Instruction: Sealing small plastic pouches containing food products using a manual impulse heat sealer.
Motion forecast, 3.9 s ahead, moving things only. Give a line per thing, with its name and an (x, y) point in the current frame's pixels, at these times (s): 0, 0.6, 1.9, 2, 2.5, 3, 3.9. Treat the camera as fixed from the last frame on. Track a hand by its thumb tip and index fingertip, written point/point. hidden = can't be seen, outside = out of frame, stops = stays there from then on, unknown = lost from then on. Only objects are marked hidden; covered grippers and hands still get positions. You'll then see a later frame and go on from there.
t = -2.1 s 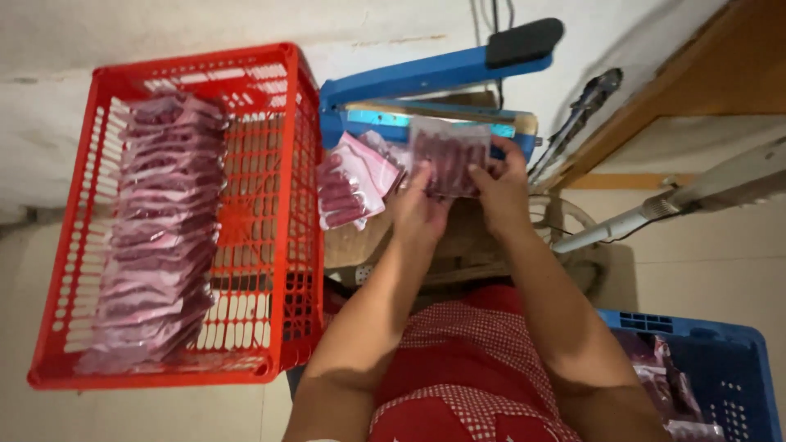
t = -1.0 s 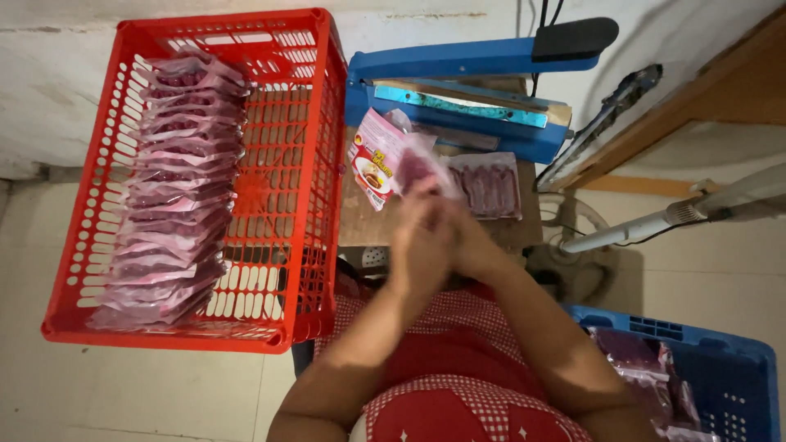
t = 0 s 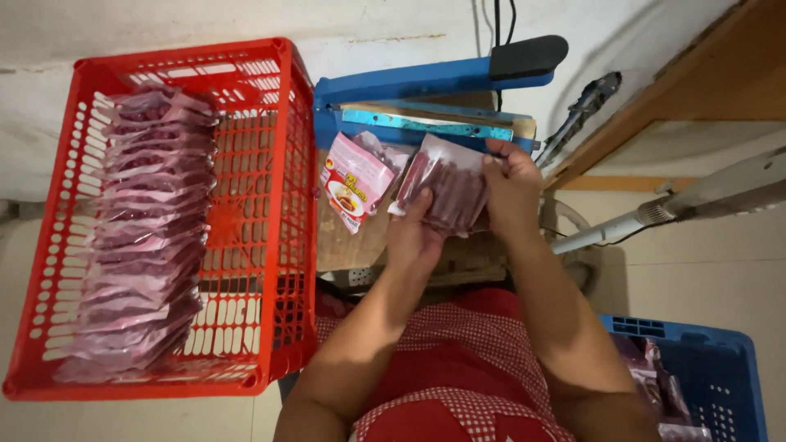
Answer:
pink sausage pouch: (445, 185) (449, 135) stops
blue heat sealer lever with black handle: (440, 75) (440, 75) (436, 92) (434, 94) (435, 90) (443, 72) (442, 89)
left hand: (431, 181)/(425, 180) (430, 136)/(429, 138) (417, 136)/(424, 130) (417, 138)/(426, 132) (416, 139)/(427, 130) stops
right hand: (487, 160)/(487, 141) (486, 144)/(507, 120) (521, 57)/(535, 34) (522, 64)/(527, 42) (527, 68)/(520, 43) (533, 25)/outside (538, 70)/(527, 38)

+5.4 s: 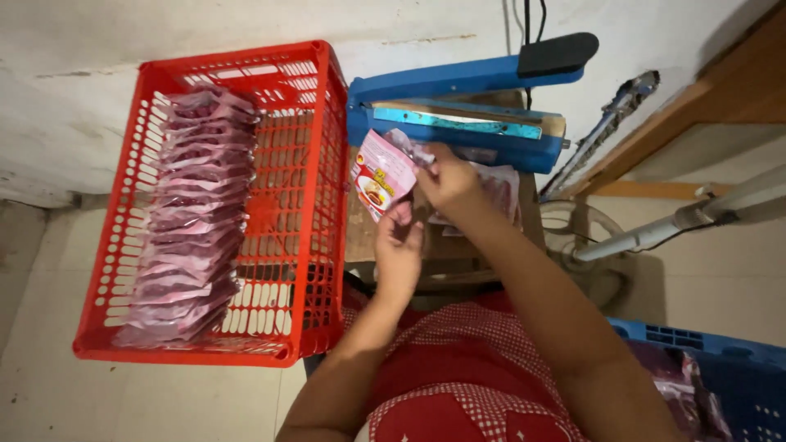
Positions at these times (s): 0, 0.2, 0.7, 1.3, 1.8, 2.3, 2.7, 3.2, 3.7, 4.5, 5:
pink sausage pouch with printed label: (383, 174) (380, 171) (408, 183) (464, 174) (479, 159) (481, 141) (478, 140) (478, 140) (477, 146) (475, 140) (475, 149)
blue heat sealer lever with black handle: (472, 74) (472, 74) (472, 74) (472, 74) (472, 74) (472, 74) (472, 74) (469, 79) (461, 103) (474, 79) (463, 101)
left hand: (420, 223)/(407, 206) (414, 226)/(377, 199) (401, 200)/(388, 189) (424, 206)/(436, 196) (453, 171)/(455, 164) (461, 147)/(456, 138) stops
right hand: (413, 172)/(424, 152) (406, 170)/(405, 146) (422, 178)/(457, 108) (466, 157)/(475, 152) (505, 120)/(508, 136) (528, 98)/(531, 98) (597, 77)/(595, 67) (557, 27)/(574, 2) (560, 74)/(547, 48) (576, 29)/outside (560, 70)/(546, 46)

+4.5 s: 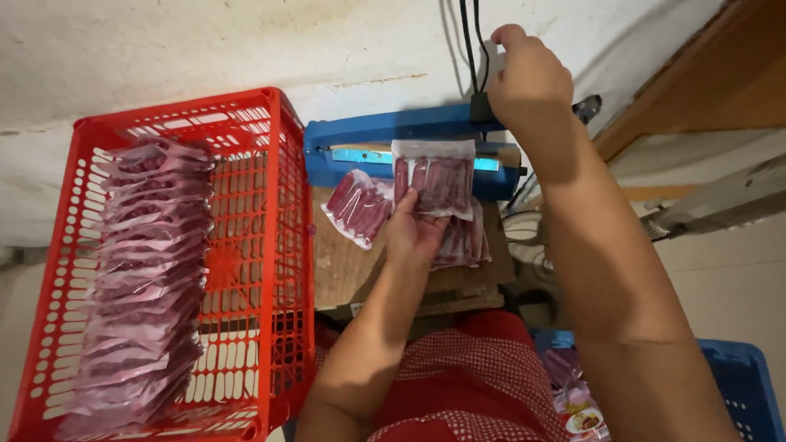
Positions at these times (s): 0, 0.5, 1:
blue heat sealer lever with black handle: (425, 122) (418, 141) (420, 134)
right hand: (515, 75)/(500, 39) (506, 112)/(491, 89) (511, 101)/(496, 81)

